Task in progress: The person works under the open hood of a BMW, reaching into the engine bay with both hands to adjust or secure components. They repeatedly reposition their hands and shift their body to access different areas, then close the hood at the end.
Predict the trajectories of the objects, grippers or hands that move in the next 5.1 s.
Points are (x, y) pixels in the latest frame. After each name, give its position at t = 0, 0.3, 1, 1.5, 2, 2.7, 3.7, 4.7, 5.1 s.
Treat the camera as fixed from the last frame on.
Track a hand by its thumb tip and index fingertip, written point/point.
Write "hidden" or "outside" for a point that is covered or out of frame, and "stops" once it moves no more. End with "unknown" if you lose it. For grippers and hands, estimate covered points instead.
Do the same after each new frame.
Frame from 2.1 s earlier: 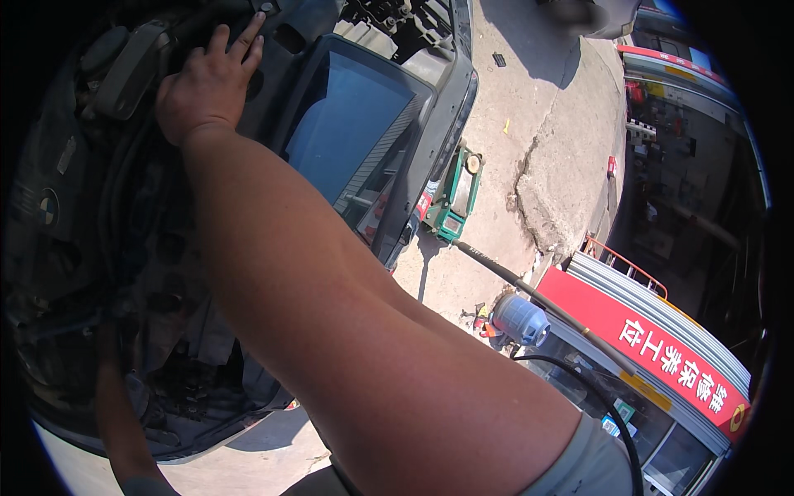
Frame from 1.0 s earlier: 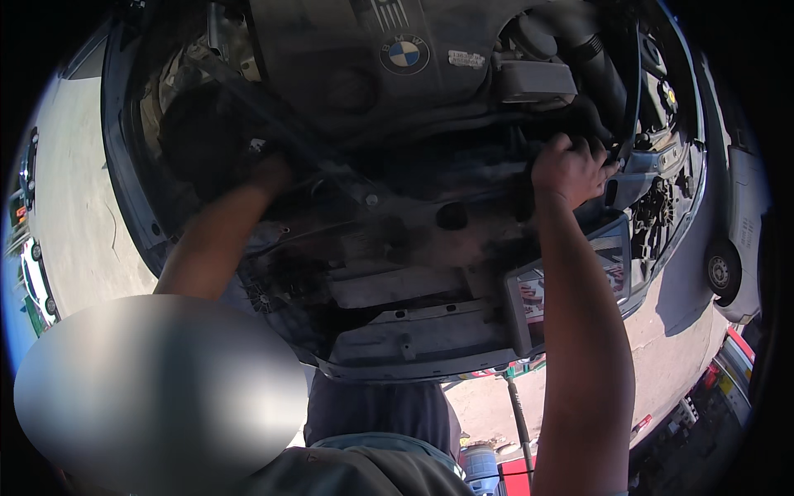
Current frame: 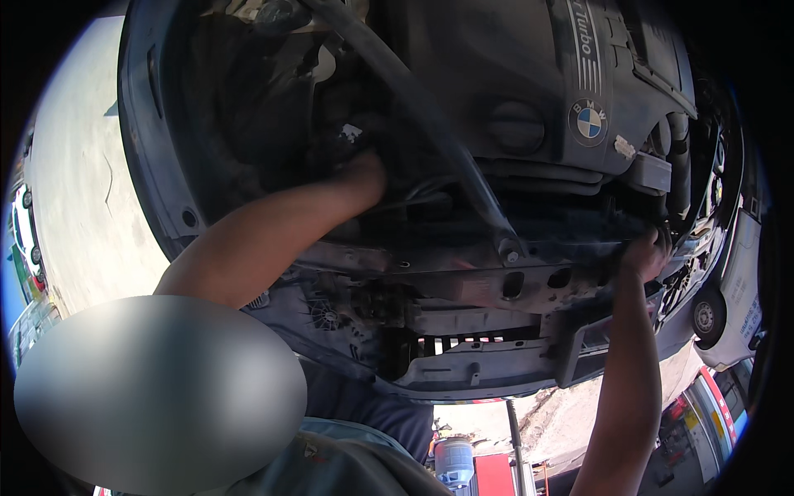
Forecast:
left hand: (375, 185)/(373, 178) (389, 175)/(392, 168) (389, 158)/(392, 148) (377, 178)/(378, 171) (358, 190)/(356, 183) (375, 177)/(374, 168) (372, 174)/(378, 156) (353, 172)/(357, 158) (359, 169)/(365, 153)

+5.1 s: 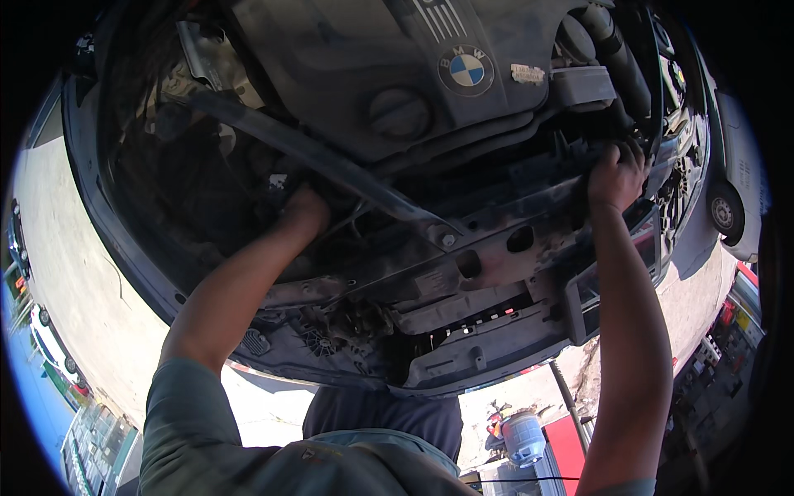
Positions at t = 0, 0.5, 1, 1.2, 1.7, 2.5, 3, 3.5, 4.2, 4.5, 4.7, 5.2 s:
left hand: (322, 198)/(323, 181) (303, 199)/(316, 181) (288, 201)/(287, 191) (290, 206)/(288, 196) (295, 215)/(296, 200) (303, 214)/(296, 208) (297, 210)/(291, 202) (315, 212)/(320, 202) (322, 202)/(325, 189) (320, 202)/(323, 188) (322, 207)/(325, 194) (319, 210)/(322, 199)

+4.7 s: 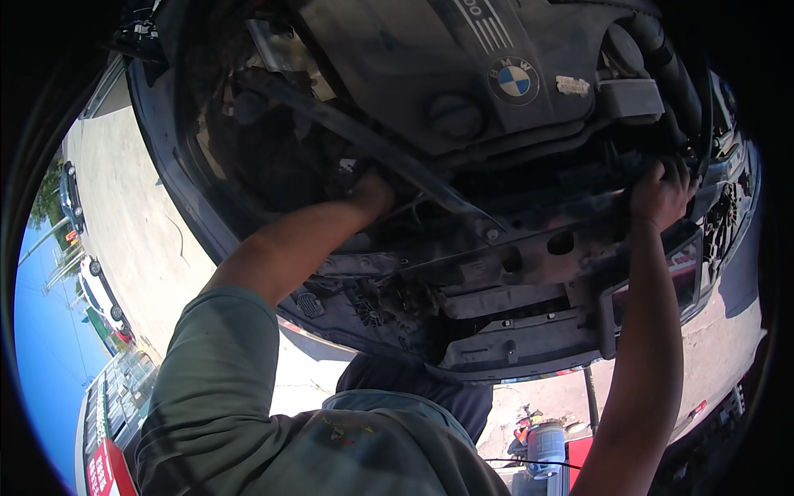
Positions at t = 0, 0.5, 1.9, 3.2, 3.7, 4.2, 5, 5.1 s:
left hand: (385, 190)/(389, 179) (382, 193)/(386, 184) (231, 191)/(192, 184) (236, 186)/(203, 180) stops
right hand: (662, 161)/(667, 151) (661, 160)/(666, 150) (663, 144)/(674, 139) stops

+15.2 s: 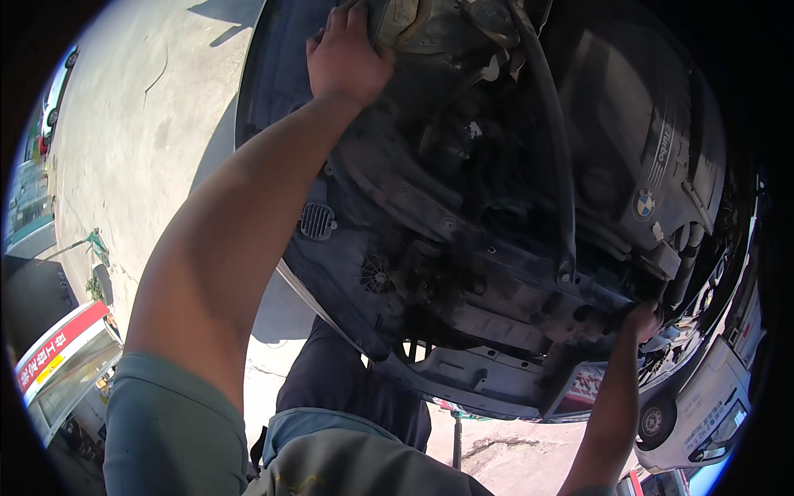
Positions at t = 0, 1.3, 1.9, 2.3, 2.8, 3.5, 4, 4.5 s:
left hand: (384, 46)/(357, 4) (481, 133)/(487, 121) (467, 138)/(479, 133) (419, 94)/(438, 89) (418, 80)/(438, 78) (426, 98)/(444, 86) (423, 72)/(431, 63) (433, 61)/(437, 53)

